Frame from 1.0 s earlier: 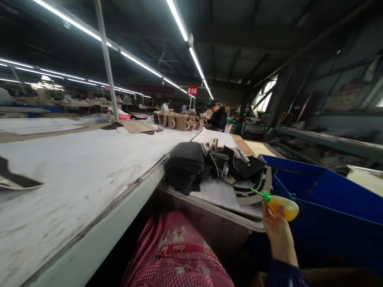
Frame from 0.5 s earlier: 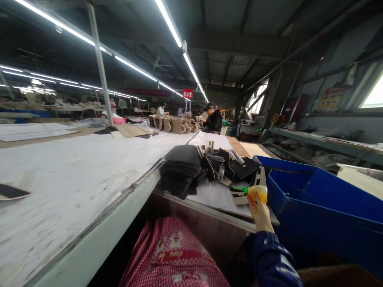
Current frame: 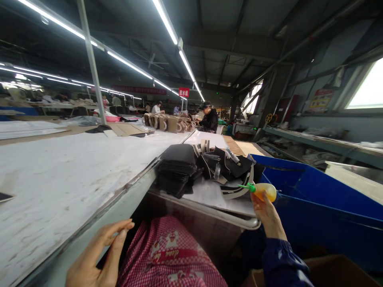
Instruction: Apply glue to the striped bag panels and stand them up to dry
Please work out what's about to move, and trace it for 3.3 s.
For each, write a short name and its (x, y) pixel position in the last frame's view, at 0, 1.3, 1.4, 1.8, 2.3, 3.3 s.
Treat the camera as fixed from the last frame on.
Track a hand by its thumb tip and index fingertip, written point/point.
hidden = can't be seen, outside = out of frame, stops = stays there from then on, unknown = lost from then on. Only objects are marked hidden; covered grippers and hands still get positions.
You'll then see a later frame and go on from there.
yellow glue squeeze bottle: (265, 192) (181, 205) (180, 205) (177, 207) (165, 198) (157, 218)
green nozzle cap: (250, 187) (171, 185) (172, 184) (181, 182) (182, 177) (176, 202)
left hand: (122, 231)/(125, 224) (183, 202)/(184, 197) (184, 199)/(185, 196) (190, 200)/(184, 193) (167, 188)/(157, 184) (150, 200)/(156, 204)
right hand: (264, 188)/(260, 186) (178, 215)/(185, 194) (178, 211)/(183, 195) (182, 190)/(180, 182) (175, 179)/(178, 179) (163, 208)/(162, 197)

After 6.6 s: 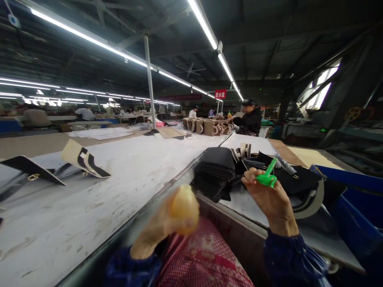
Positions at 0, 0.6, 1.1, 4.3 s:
yellow glue squeeze bottle: (184, 210) (158, 177) (157, 178) hidden
green nozzle cap: (267, 177) (203, 165) (186, 161) (188, 161)
left hand: (189, 195)/(182, 187) (164, 176)/(154, 171) (164, 178)/(140, 171) unknown
right hand: (271, 181)/(255, 175) (199, 166)/(200, 167) (184, 162)/(188, 158) unknown

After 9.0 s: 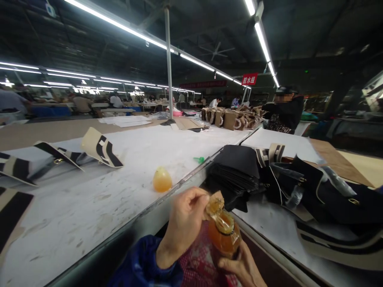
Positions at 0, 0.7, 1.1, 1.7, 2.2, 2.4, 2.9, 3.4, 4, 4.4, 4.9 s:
large jar of amber glue: (225, 242) (222, 226) (221, 217) (201, 174) (188, 178) (187, 180) (188, 179) stops
glue-stained cardboard jar cover: (215, 205) (173, 135) (122, 154) (124, 158) (125, 157) (124, 157) (125, 157) stops
left hand: (206, 195)/(208, 204) (162, 127)/(164, 135) (116, 155)/(114, 160) (116, 161)/(115, 164) (120, 163)/(117, 165) (119, 163)/(116, 165) (120, 162)/(116, 165) (120, 162)/(116, 165) (121, 163)/(117, 165) (123, 165)/(119, 167) (124, 165)/(118, 167)

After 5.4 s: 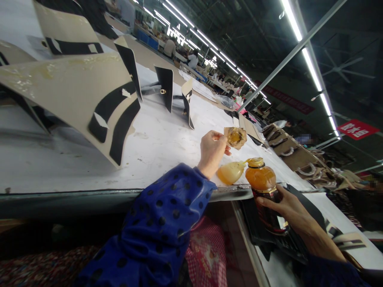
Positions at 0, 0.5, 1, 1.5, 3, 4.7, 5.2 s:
large jar of amber glue: (267, 195) (270, 196) (274, 196) (278, 196) (283, 195) hidden hidden
right hand: (256, 194)/(257, 183) (258, 195)/(259, 183) (261, 194)/(263, 183) (264, 195)/(266, 182) (268, 194)/(270, 183) unknown

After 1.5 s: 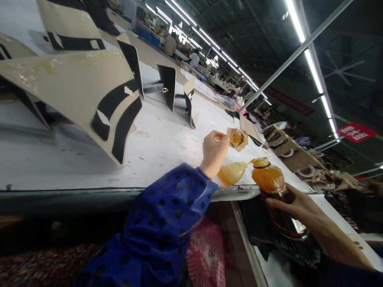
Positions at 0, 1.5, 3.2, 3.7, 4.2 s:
large jar of amber glue: (279, 198) (284, 197) hidden hidden (288, 195)

